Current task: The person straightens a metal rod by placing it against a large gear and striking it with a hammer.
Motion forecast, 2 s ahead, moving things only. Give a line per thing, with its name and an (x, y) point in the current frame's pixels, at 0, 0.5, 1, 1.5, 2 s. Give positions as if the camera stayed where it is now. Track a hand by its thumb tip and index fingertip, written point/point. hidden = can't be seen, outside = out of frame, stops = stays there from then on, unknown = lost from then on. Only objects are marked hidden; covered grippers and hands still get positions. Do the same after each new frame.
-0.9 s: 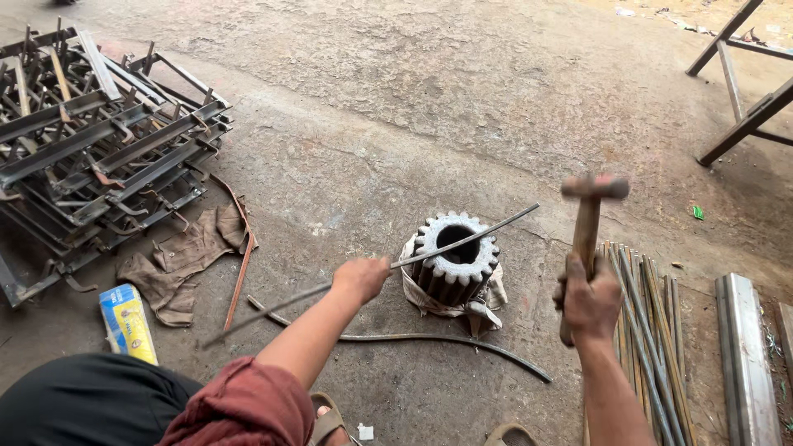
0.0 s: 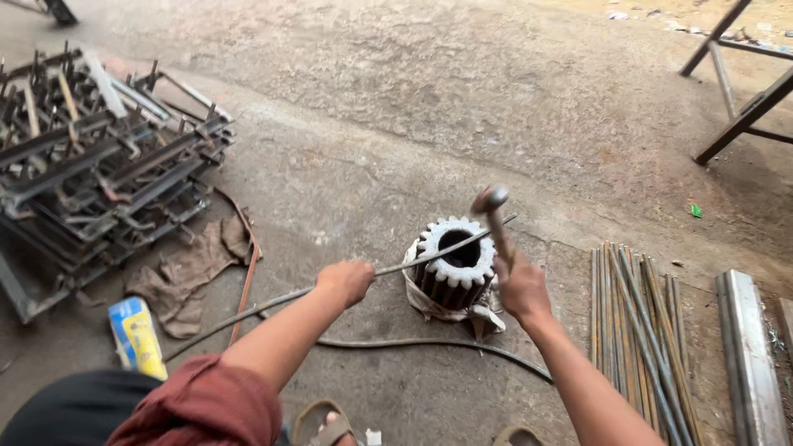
hammer with wooden handle: (499, 235) (497, 254) (585, 318) (596, 345) (594, 348)
long curved metal rod: (353, 276) (337, 281) (353, 299) (393, 317) (398, 336)
left hand: (369, 280)/(363, 279) (357, 287)/(349, 286) (368, 295)/(367, 293) (391, 322)/(396, 316) (392, 338)/(397, 334)
right hand: (497, 261)/(503, 262) (493, 279)/(509, 275) (588, 344)/(604, 344) (571, 373)/(570, 359) (558, 377)/(562, 368)

